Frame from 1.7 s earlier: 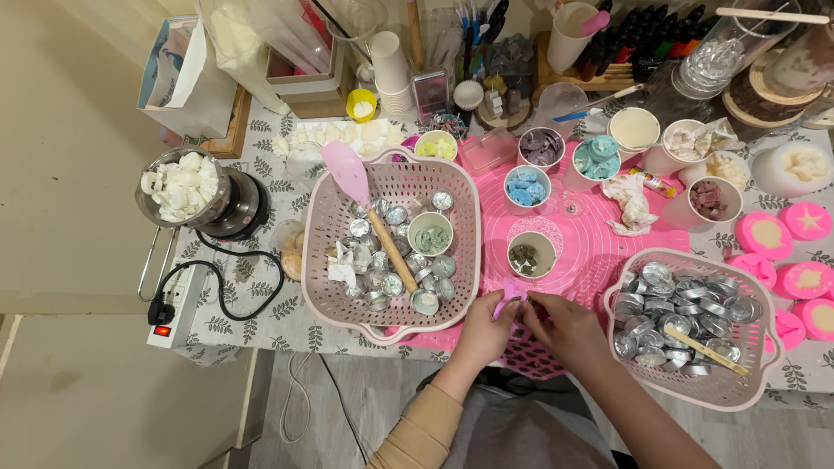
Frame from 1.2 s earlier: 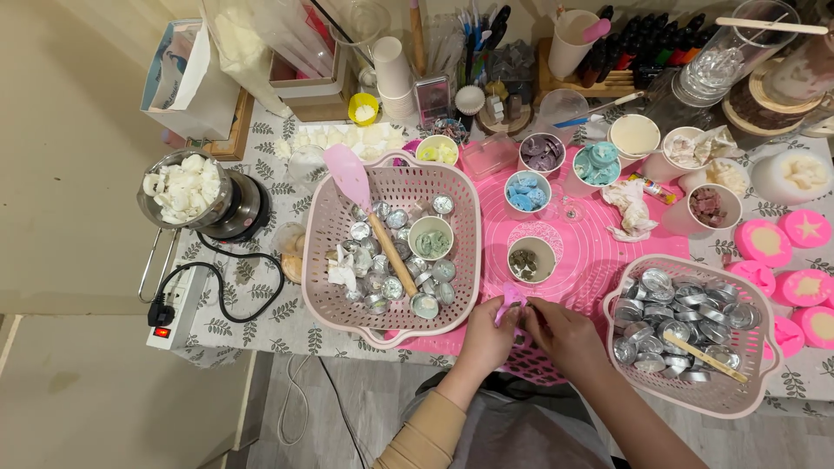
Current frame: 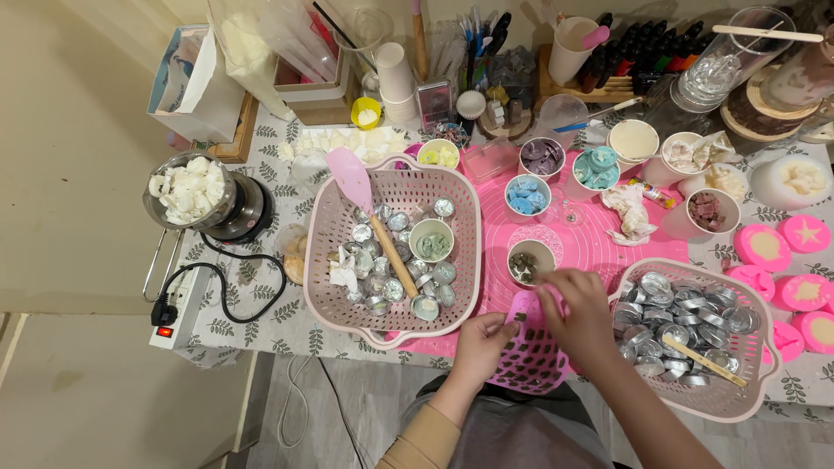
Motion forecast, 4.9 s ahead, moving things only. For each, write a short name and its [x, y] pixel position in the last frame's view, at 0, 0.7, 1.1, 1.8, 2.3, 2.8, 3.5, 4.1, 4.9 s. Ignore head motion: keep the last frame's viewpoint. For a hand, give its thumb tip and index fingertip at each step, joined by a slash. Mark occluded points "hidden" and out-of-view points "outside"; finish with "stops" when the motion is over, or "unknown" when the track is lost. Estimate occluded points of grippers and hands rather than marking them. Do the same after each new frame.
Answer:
left hand: [517, 326]/[503, 342] [517, 322]/[523, 322] [516, 318]/[519, 319] [513, 317]/[518, 314] [514, 314]/[518, 315] [506, 309]/[508, 314] [526, 340]/[526, 316] [518, 332]/[516, 326] [512, 322]/[512, 324]
right hand: [541, 289]/[540, 276] [529, 330]/[531, 305] [525, 328]/[531, 307] [523, 322]/[524, 308] [527, 308]/[527, 301] [531, 260]/[536, 244] [533, 347]/[536, 313] [526, 340]/[532, 314] [518, 321]/[522, 308]

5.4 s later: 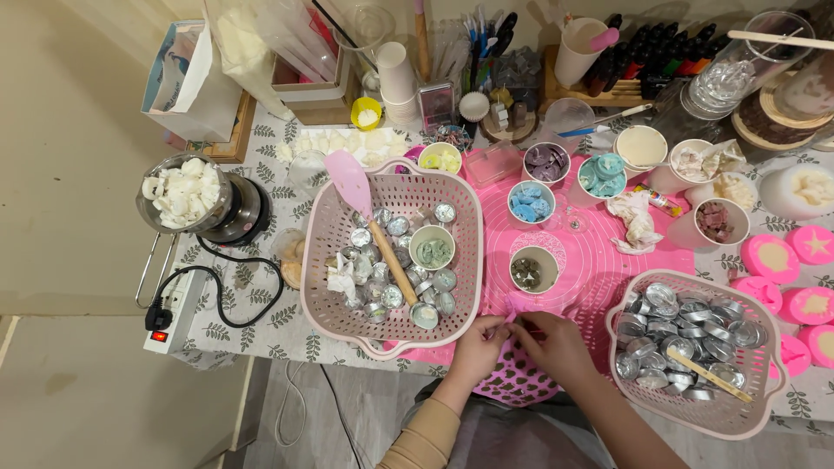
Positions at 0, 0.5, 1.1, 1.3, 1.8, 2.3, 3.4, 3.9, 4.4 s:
right hand: [512, 330]/[521, 317] [530, 289]/[545, 272] [519, 341]/[525, 320] [516, 341]/[524, 322] [520, 338]/[524, 323] [542, 280]/[551, 272] [525, 343]/[529, 323] [524, 342]/[530, 327] [548, 312]/[553, 296]

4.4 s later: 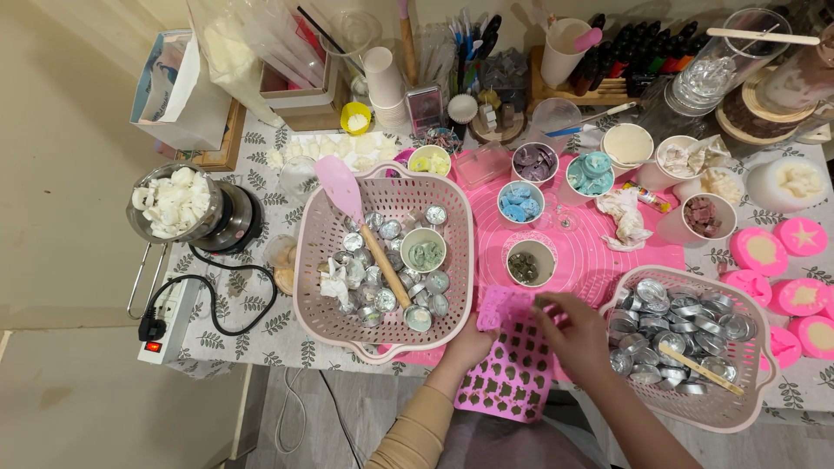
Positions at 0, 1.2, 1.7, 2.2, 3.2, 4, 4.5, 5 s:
pink silicone mold tray: [508, 354] [512, 343] [503, 350] [500, 353] [506, 343] [523, 340] [527, 342] [531, 346]
left hand: [500, 329]/[490, 317] [511, 341]/[513, 335] [510, 335]/[504, 311] [506, 334]/[504, 319] [497, 324]/[497, 315] [508, 334]/[475, 290] [545, 350]/[534, 330] [537, 331]/[534, 326]
right hand: [532, 314]/[537, 298] [536, 337]/[549, 311] [522, 347]/[531, 321] [515, 345]/[522, 324] [536, 266]/[546, 247] [553, 335]/[541, 342] stops

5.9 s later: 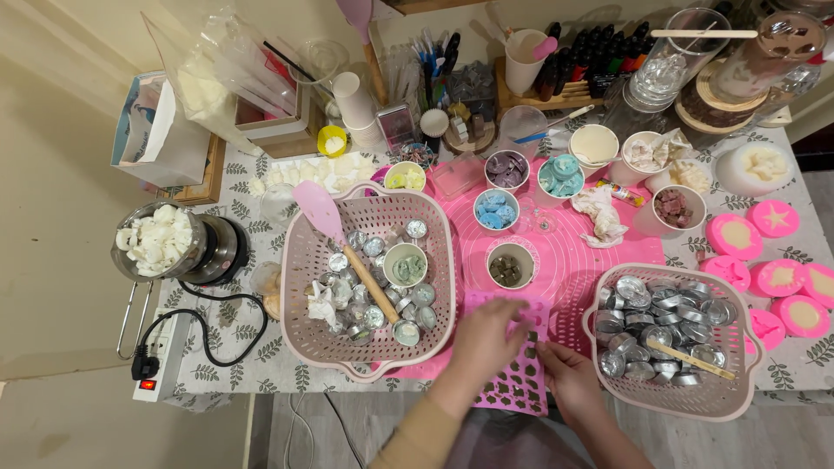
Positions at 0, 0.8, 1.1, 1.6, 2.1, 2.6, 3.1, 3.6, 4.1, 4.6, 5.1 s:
left hand: [527, 322]/[525, 302] [526, 341]/[523, 330] [516, 292]/[516, 284] [510, 264]/[508, 256] [518, 364]/[514, 344] [524, 353]/[520, 330] [526, 348]/[519, 330] [516, 273]/[509, 264] [534, 364]/[525, 335] [528, 360]/[522, 339] [515, 287]/[511, 277]

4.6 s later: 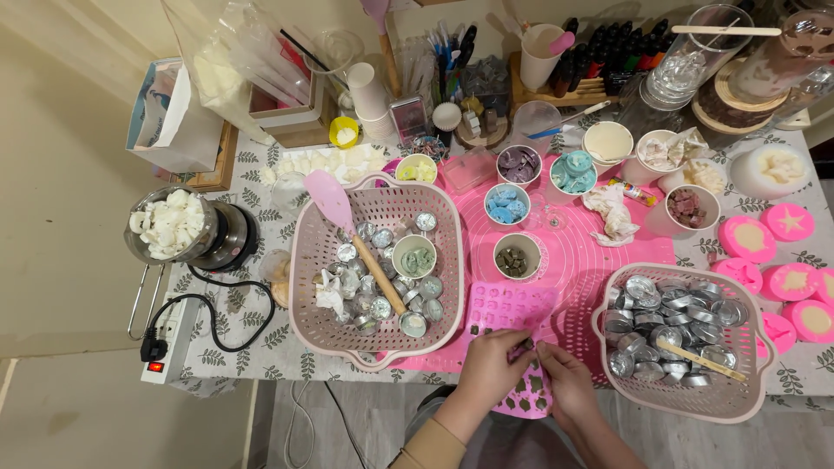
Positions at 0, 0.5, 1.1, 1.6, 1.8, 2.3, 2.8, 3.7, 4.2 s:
left hand: [534, 355]/[528, 334] [523, 281]/[520, 272] [518, 321]/[518, 306] [526, 348]/[524, 325] [531, 346]/[526, 324] [532, 341]/[525, 325] [533, 267]/[526, 261] [523, 262]/[519, 249] [521, 344]/[514, 320]
right hand: [545, 348]/[533, 346] [557, 344]/[545, 345] [536, 340]/[524, 344] [540, 339]/[527, 341] [541, 340]/[529, 344] [539, 344]/[530, 348] [556, 335]/[546, 339] [542, 331]/[536, 337] [532, 332]/[522, 335]

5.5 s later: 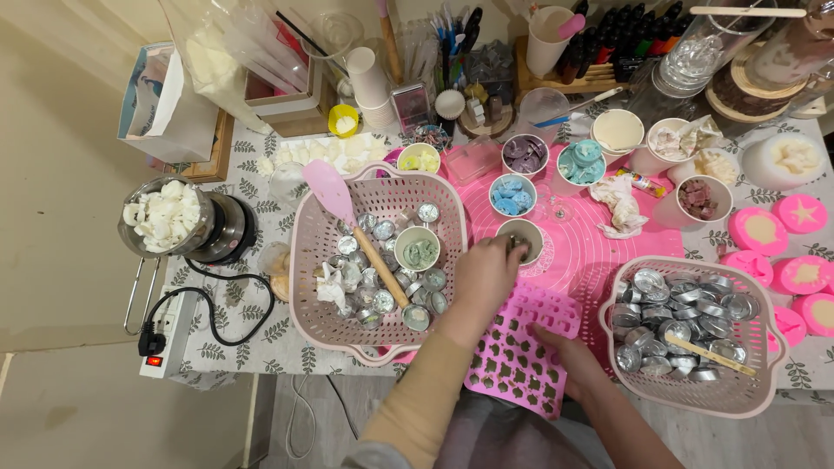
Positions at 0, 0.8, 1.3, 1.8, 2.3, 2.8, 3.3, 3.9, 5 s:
left hand: [525, 248]/[508, 250] [492, 333]/[474, 310] [484, 330]/[491, 334] [495, 335]/[495, 349] [496, 334]/[499, 336] [496, 333]/[496, 328] [488, 331]/[485, 318] [492, 338]/[494, 333] [493, 339]/[486, 325]
right hand: [537, 328]/[527, 327] [545, 334]/[540, 333] [540, 328]/[577, 297] [499, 344]/[499, 319] [501, 342]/[501, 317] [502, 338]/[499, 318] [515, 266]/[518, 252] [502, 353]/[505, 328] [504, 339]/[503, 322]

